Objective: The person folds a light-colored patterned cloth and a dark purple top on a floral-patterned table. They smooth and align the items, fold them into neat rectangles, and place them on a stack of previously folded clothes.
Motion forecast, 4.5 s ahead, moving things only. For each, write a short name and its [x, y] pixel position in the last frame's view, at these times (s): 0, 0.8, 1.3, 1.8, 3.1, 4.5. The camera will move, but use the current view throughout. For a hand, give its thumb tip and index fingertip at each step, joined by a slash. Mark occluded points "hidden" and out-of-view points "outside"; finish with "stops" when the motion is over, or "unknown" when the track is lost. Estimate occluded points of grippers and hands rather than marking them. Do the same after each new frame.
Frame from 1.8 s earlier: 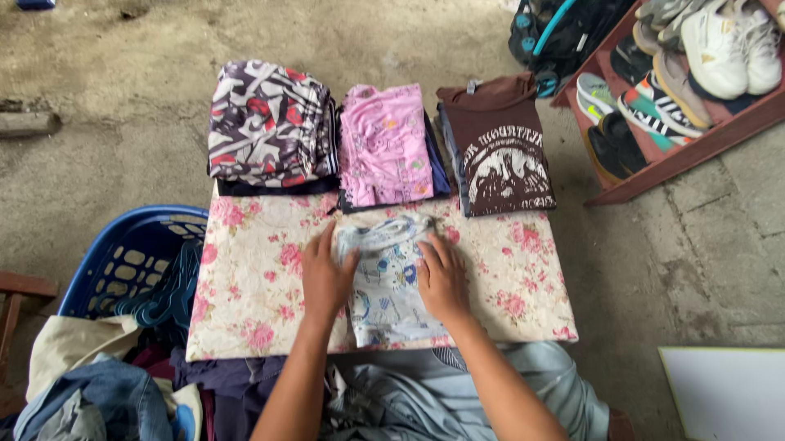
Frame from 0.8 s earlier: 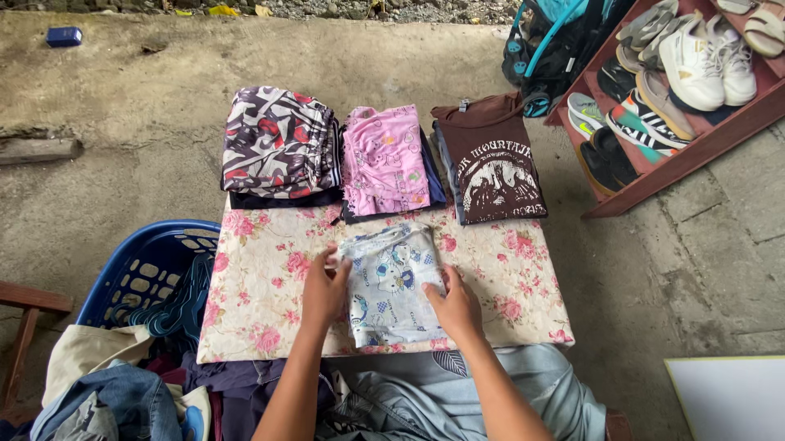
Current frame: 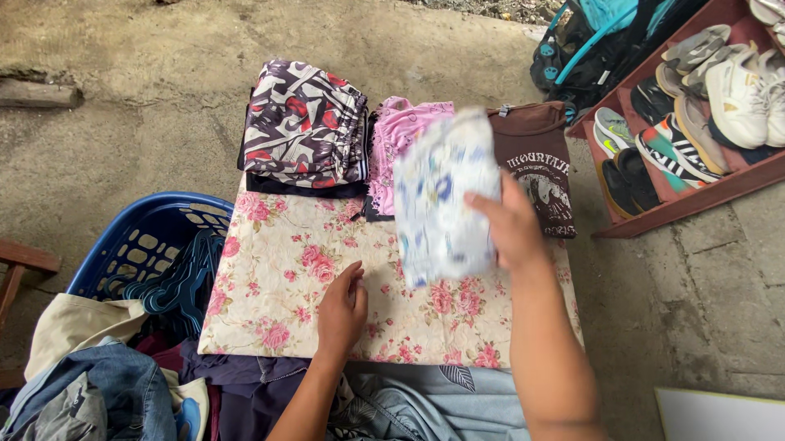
light blue patterned cloth: [446, 198] [412, 148] [423, 158] stops
dark purple top: [255, 392] [255, 392] [255, 392] [255, 392] [256, 440] outside
left hand: [360, 284]/[356, 263] [359, 280]/[355, 261] [363, 284]/[360, 261] [336, 417]/[336, 392] outside outside
right hand: [468, 195]/[467, 166] [411, 176]/[419, 149] [373, 292]/[370, 270] [377, 320]/[368, 299] outside outside

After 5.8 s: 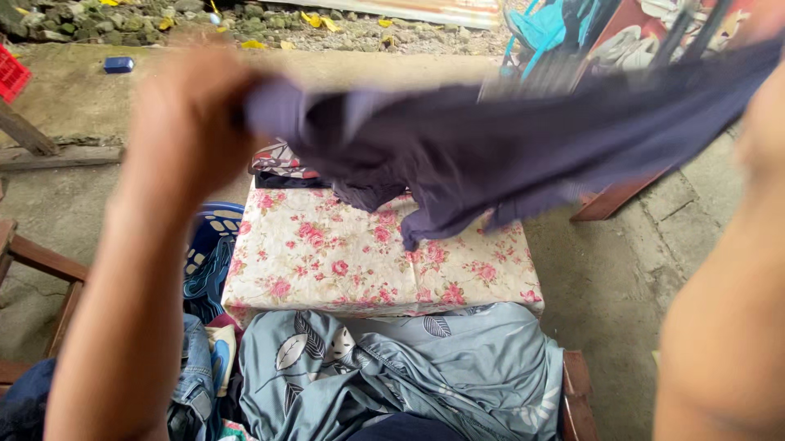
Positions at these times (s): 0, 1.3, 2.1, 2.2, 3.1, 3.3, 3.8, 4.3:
dark purple top: [472, 153] [374, 244] [371, 249] [366, 250] [352, 243] [348, 239] [344, 232] [359, 242]
black plastic hanger: [687, 34] [352, 279] [320, 273] [306, 269] [169, 206] [189, 211] [229, 263] hidden
left hand: [267, 103]/[265, 78] [353, 270]/[350, 248] [302, 265]/[294, 262] [278, 265]/[272, 264] [147, 232]/[147, 227] [173, 236]/[173, 232] [220, 280]/[212, 280] [251, 251]/[255, 246]
right hand: outside [391, 308]/[384, 301] [418, 283]/[417, 280] [420, 277]/[418, 273] [339, 252]/[341, 250] [338, 252]/[341, 250] [337, 253]/[339, 250] [348, 253]/[349, 251]

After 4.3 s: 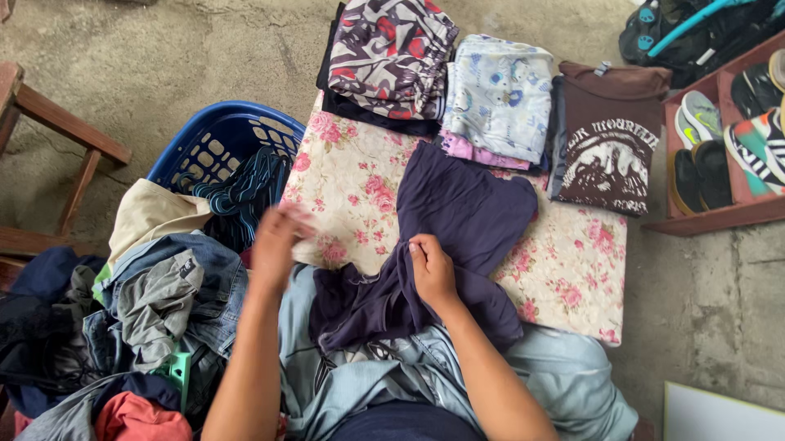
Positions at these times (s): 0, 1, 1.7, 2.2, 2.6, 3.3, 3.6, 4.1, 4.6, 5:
dark purple top: [439, 245] [473, 290] [458, 264] [485, 274] [485, 286] [474, 296] [491, 294] [496, 298] [479, 305] [515, 351]
left hand: [294, 216]/[299, 208] [389, 277]/[388, 263] [405, 230]/[401, 219] [505, 371]/[514, 349] [513, 412]/[511, 396] [399, 273]/[393, 246] [460, 351]/[429, 303] [357, 270]/[364, 249] [399, 301]/[414, 289] outside
right hand: [413, 244]/[414, 241] [503, 331]/[507, 329] [498, 278]/[503, 277] [457, 290]/[448, 277] [459, 299]/[450, 282] [493, 323]/[472, 299] [499, 314]/[475, 289] [659, 308]/[641, 284] [631, 314]/[627, 293] [459, 319]/[446, 306]

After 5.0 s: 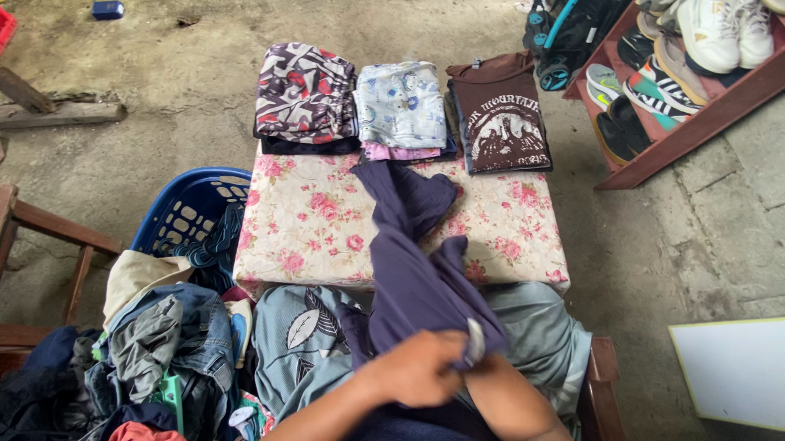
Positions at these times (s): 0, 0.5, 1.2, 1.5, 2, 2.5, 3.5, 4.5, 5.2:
dark purple top: [417, 276] [422, 266] [404, 275] [377, 254] [402, 236] [420, 238] [401, 256] [397, 261] [402, 273]
left hand: [454, 381]/[468, 365] [413, 311]/[394, 267] [381, 255]/[383, 250] [317, 202]/[318, 199] [397, 275]/[381, 252] [382, 252]/[384, 254] [306, 234]/[317, 241] [327, 243]/[322, 237] [355, 215]/[344, 208]
right hand: [393, 279]/[381, 273] [401, 257]/[392, 248] [385, 264]/[382, 255] [430, 258]/[424, 243] [411, 224]/[416, 219] [394, 272]/[396, 249] [382, 328]/[377, 319] [425, 264]/[422, 257] [464, 254]/[465, 248]

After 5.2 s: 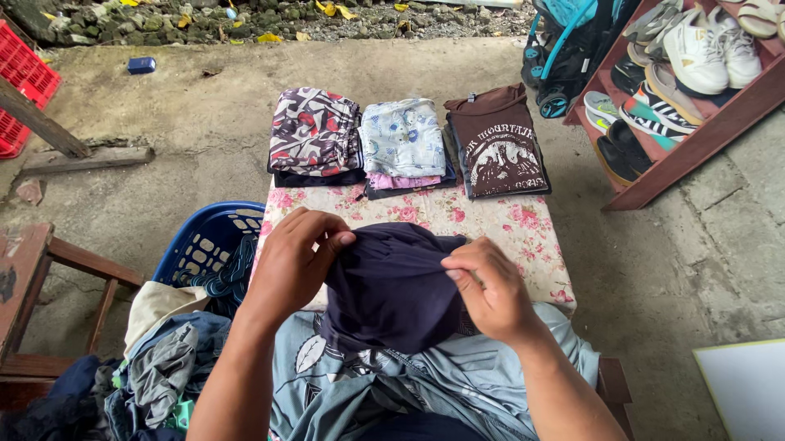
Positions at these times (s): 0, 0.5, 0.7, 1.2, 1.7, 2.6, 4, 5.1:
dark purple top: [392, 288] [385, 292] [389, 288] [390, 293] [392, 324] [390, 332] [432, 343] [457, 337]
left hand: [351, 237]/[341, 231] [357, 269]/[350, 263] [361, 289]/[358, 272] [373, 289]/[379, 291] [344, 321]/[359, 322] [337, 314]/[351, 320] [402, 356]/[394, 341] [440, 361]/[432, 344]
right hand: [448, 270]/[448, 265] [396, 280]/[406, 279] [403, 278]/[417, 278] [387, 336]/[405, 329] [405, 400]/[414, 377] [432, 346]/[436, 339] [536, 315]/[526, 318] [557, 346]/[543, 328]

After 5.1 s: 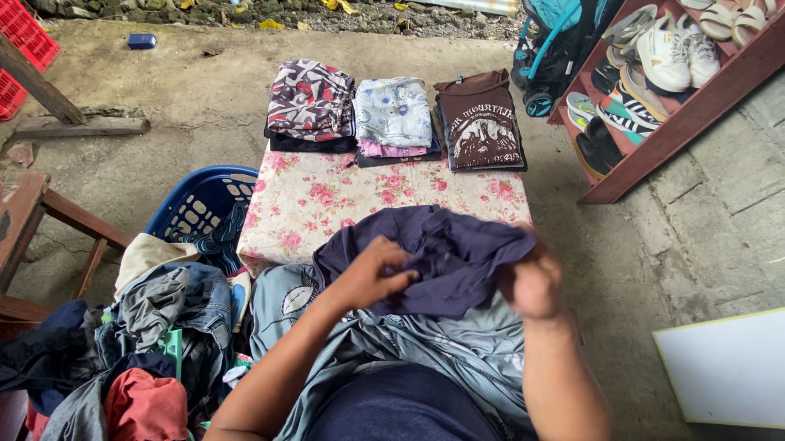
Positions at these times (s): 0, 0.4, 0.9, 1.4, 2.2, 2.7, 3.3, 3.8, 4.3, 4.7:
dark purple top: [429, 260] [423, 196] [364, 244] [360, 251] [312, 229] [353, 169] [345, 211] [345, 258] stops
left hand: [414, 279]/[408, 268] [304, 195]/[294, 193] [405, 173]/[394, 149] [338, 185]/[313, 184] [176, 115]/[168, 94] [26, 71]/[35, 70] [82, 111]/[76, 106] [302, 248]/[294, 231] [326, 354]/[338, 336] [288, 297]/[286, 289]
right hand: [510, 254]/[498, 235] [599, 145]/[599, 117] [419, 246]/[421, 202] [410, 279]/[399, 249] [433, 270]/[436, 229] [634, 134]/[640, 120] [558, 102]/[564, 101] [417, 222]/[413, 209] [430, 323]/[427, 312] [436, 285]/[431, 286]

